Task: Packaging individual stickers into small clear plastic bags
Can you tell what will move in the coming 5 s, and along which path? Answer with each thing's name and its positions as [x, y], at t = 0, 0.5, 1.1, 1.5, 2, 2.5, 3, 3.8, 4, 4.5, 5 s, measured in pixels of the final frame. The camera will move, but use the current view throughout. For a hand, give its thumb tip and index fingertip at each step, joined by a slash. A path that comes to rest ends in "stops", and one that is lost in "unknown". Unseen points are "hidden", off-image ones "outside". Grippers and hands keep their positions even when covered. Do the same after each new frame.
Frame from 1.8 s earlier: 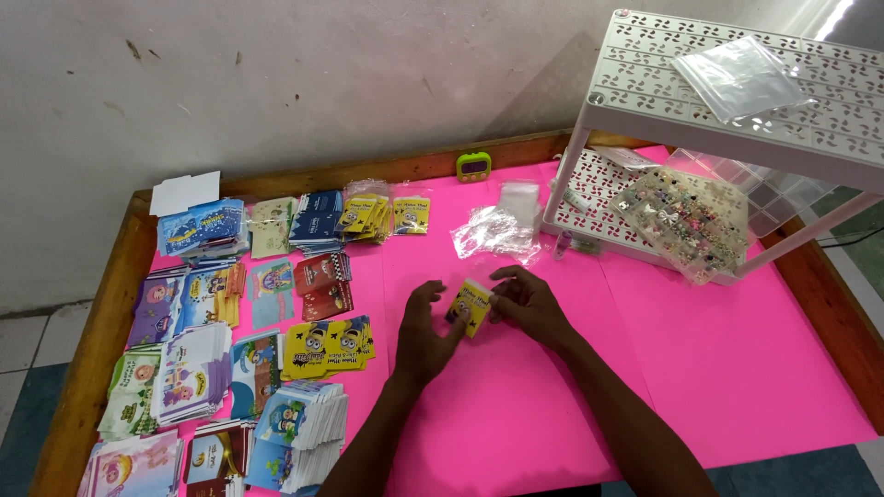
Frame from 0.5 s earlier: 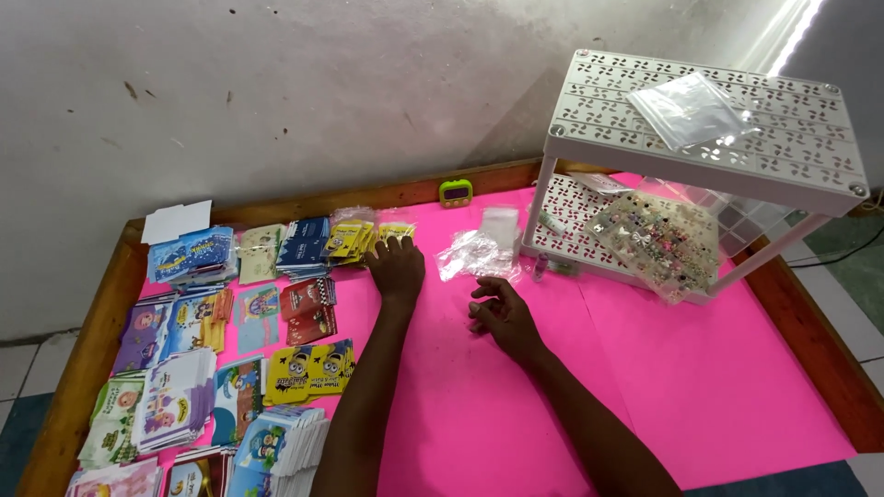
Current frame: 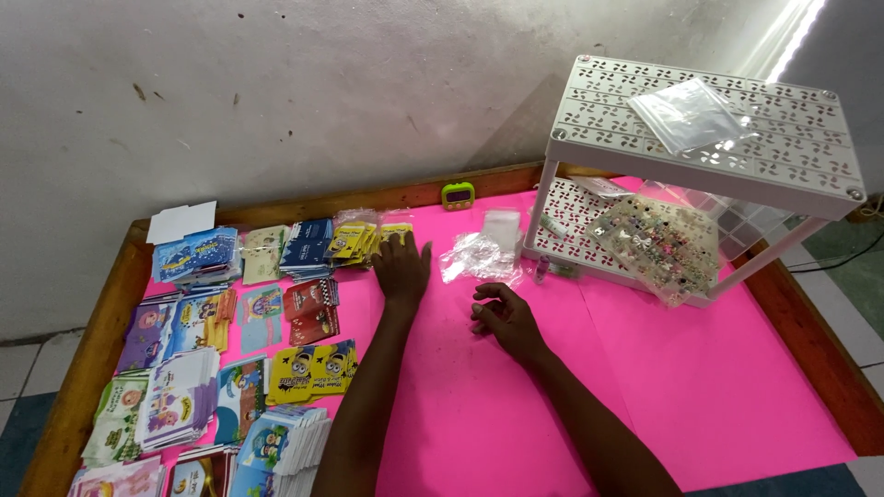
yellow Minion card with white back: [312, 370] [312, 370] [325, 356] [428, 320] stops
glue stick: [541, 271] [541, 271] [541, 271] [541, 271] [541, 271] [541, 271] [541, 271] [541, 271] [541, 271] [512, 293] [473, 301]
left hand: [429, 245]/[407, 241] [364, 353]/[343, 344] [335, 371]/[333, 372] [394, 317]/[401, 313] [391, 305]/[396, 291] [449, 344]/[445, 328] [445, 346]/[444, 329] [457, 346]/[454, 319] [457, 347]/[458, 322] [460, 354]/[465, 337] [468, 372]/[465, 343]
right hand: [473, 308]/[475, 293] [470, 309]/[468, 301] [468, 316]/[467, 305] [464, 321]/[464, 299] [457, 330]/[454, 314] [461, 325]/[464, 320] [471, 323]/[464, 320] [471, 340]/[470, 308] [523, 270]/[559, 268] [488, 292]/[500, 284] [462, 312]/[468, 304]

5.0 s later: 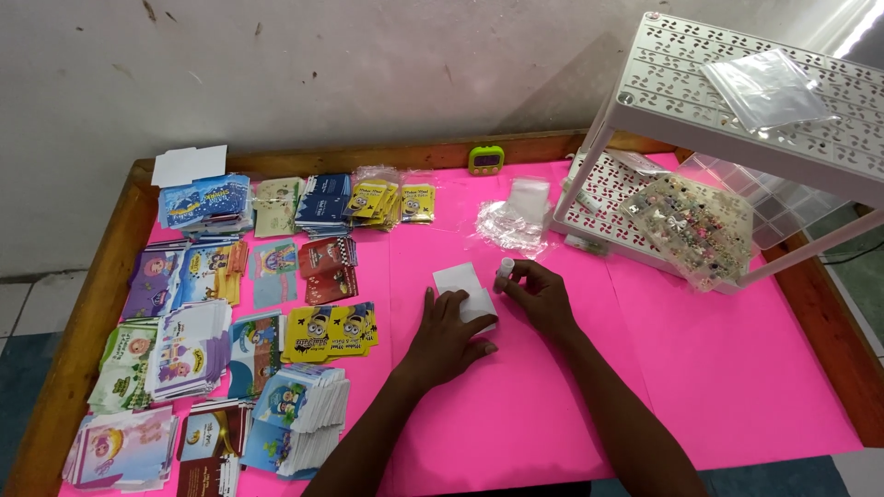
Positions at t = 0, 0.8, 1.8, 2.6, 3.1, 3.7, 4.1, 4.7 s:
glue stick: [504, 273] [494, 280] [476, 309] [494, 292] [495, 290] [487, 304] [540, 262] [569, 243]
left hand: [494, 345]/[491, 316] [488, 346]/[489, 314] [456, 309]/[464, 294] stops
right hand: [492, 284]/[499, 276] [488, 292]/[491, 279] [473, 326]/[479, 310] [486, 315]/[490, 299] [488, 313]/[492, 297] [485, 320]/[489, 304] [537, 267]/[547, 259] [555, 249]/[570, 239]

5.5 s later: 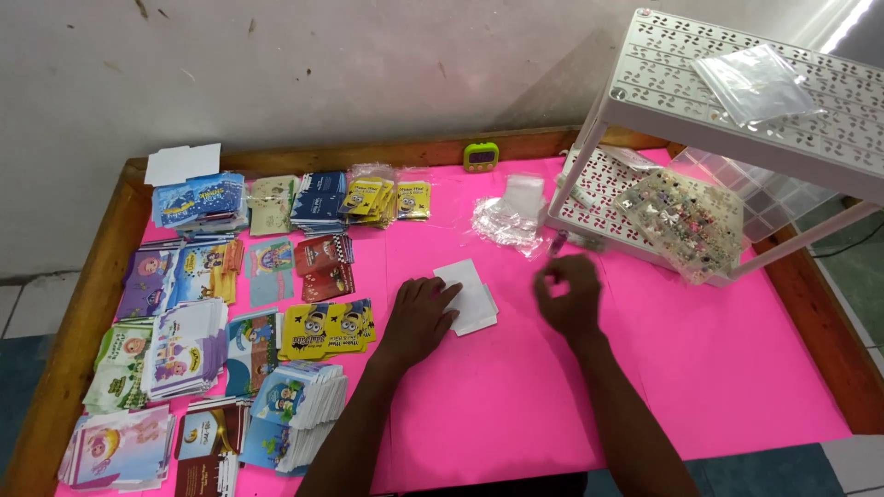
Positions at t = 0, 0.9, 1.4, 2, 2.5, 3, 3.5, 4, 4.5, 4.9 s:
left hand: [455, 309]/[459, 287] [452, 308]/[457, 293] [452, 310]/[458, 296] [464, 317]/[458, 293] [468, 313]/[460, 290] [452, 311]/[450, 280] [452, 298]/[449, 272] [456, 298]/[460, 267] [468, 316]/[473, 305] [471, 321]/[472, 317]
right hand: [543, 273]/[545, 270] [491, 308]/[482, 294] [489, 305]/[482, 291] [486, 315]/[485, 299] [478, 312]/[492, 302] [484, 310]/[485, 298] [483, 312]/[483, 293] [485, 312]/[484, 292] [488, 311]/[490, 297] [488, 299]/[485, 281]

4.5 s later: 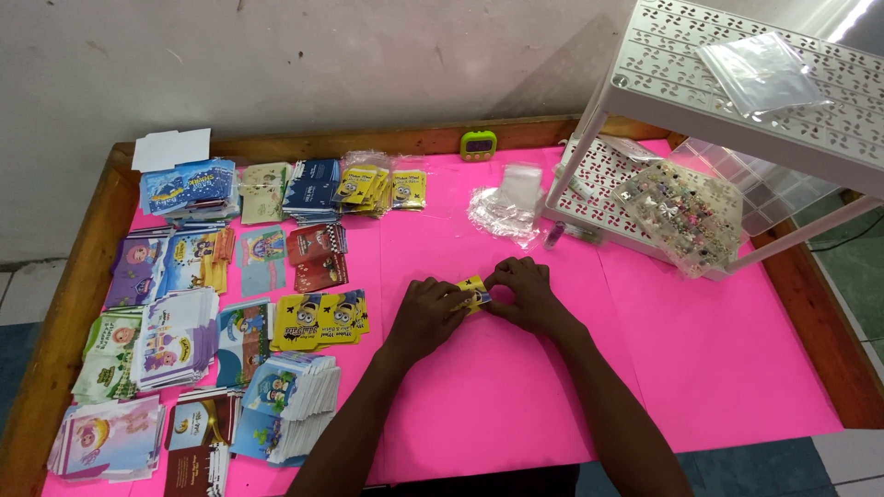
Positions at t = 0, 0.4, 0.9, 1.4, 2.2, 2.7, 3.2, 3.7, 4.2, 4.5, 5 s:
bagged yellow Minion packet: [407, 189] [407, 189] [407, 189] [407, 189] [407, 189] [407, 189] [407, 189] [407, 189] [421, 205] [407, 193] [413, 193]
yellow Minion card with white back: [471, 294] [471, 296] [467, 297] [467, 302] [456, 313] [462, 287] [468, 284] [486, 263] [490, 257] [492, 256] [496, 247]
small clear plastic bag: hidden hidden hidden hidden hidden hidden hidden [442, 212] [435, 228] [436, 213] [459, 237]
left hand: [464, 310]/[470, 298] [468, 315]/[469, 310] [462, 301]/[452, 270] [463, 299]/[461, 282] [452, 292]/[454, 292] [452, 291]/[453, 296] [440, 280]/[449, 282] [451, 233]/[439, 205] [442, 246]/[433, 242] [436, 223]/[431, 221] [439, 247]/[451, 241]
right hand: [485, 304]/[487, 290] [485, 292]/[482, 274] [477, 302]/[474, 270] [472, 306]/[471, 296] [467, 306]/[470, 314] [475, 291]/[472, 292] [480, 289]/[478, 286] [496, 269]/[495, 269] [501, 265]/[504, 263] [504, 265]/[505, 263] [501, 261]/[498, 248]

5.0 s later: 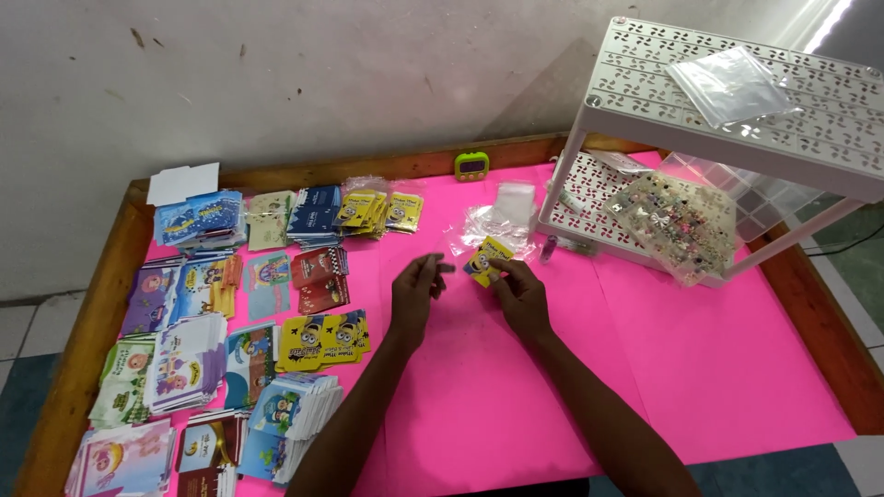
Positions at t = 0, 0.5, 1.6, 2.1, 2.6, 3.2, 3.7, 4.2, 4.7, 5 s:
yellow Minion card with white back: [488, 261] [478, 308] [470, 295] [471, 302] [478, 294] [498, 269] [487, 282] [491, 279] [487, 285] [484, 296]
small clear plastic bag: [450, 253] [448, 305] [439, 297] [462, 317] [462, 327] [468, 324] [465, 327] [466, 327] [464, 330] [459, 339]
left hand: [431, 263]/[443, 257] [426, 287]/[455, 300] [421, 287]/[424, 281] [465, 318]/[463, 293] [451, 297]/[449, 296] [456, 307]/[452, 290] stops
right hand: [492, 275]/[489, 262] [481, 303]/[488, 316] [472, 302]/[474, 301] [481, 292]/[479, 315] [484, 292]/[484, 308] [504, 274]/[505, 269] [492, 284]/[494, 285] [494, 282]/[495, 284] [493, 287]/[494, 292] [492, 295]/[492, 299]

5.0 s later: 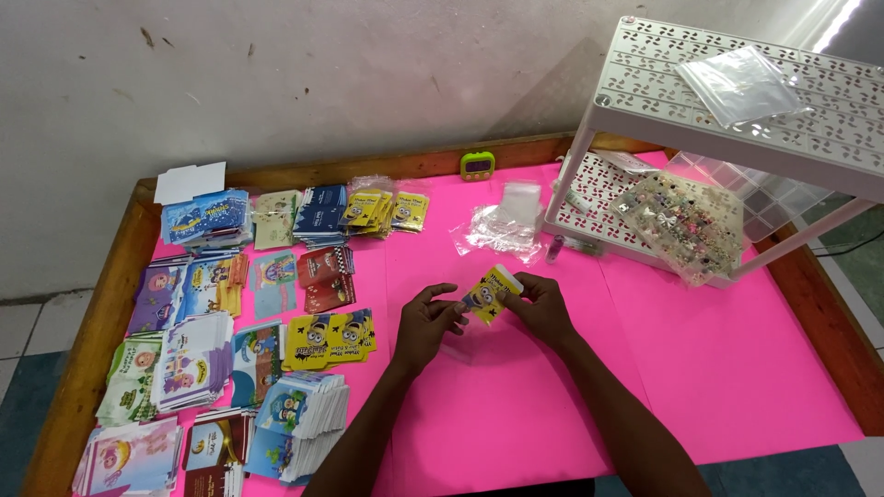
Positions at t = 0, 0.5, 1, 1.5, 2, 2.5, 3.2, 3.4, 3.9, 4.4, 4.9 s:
small clear plastic bag: [466, 337] [465, 336] [470, 340] [471, 336] [468, 333] [467, 335] [469, 330] [468, 330] [468, 327] [464, 325] [461, 319]
left hand: [461, 306]/[455, 288] [466, 310]/[459, 289] [467, 310]/[460, 289] [471, 315]/[472, 305] [469, 315]/[467, 304] [468, 314]/[468, 310] [471, 320]/[468, 312] [469, 316]/[466, 312] [465, 308]/[464, 305] stops
right hand: [499, 294]/[499, 297] [488, 295]/[489, 293] [490, 298]/[493, 294] [490, 304]/[494, 304] [491, 300]/[496, 301] [486, 306]/[487, 305] [490, 304]/[488, 298] [493, 304]/[492, 293] [497, 285]/[500, 274] [491, 303]/[489, 295] [490, 298]/[488, 288]

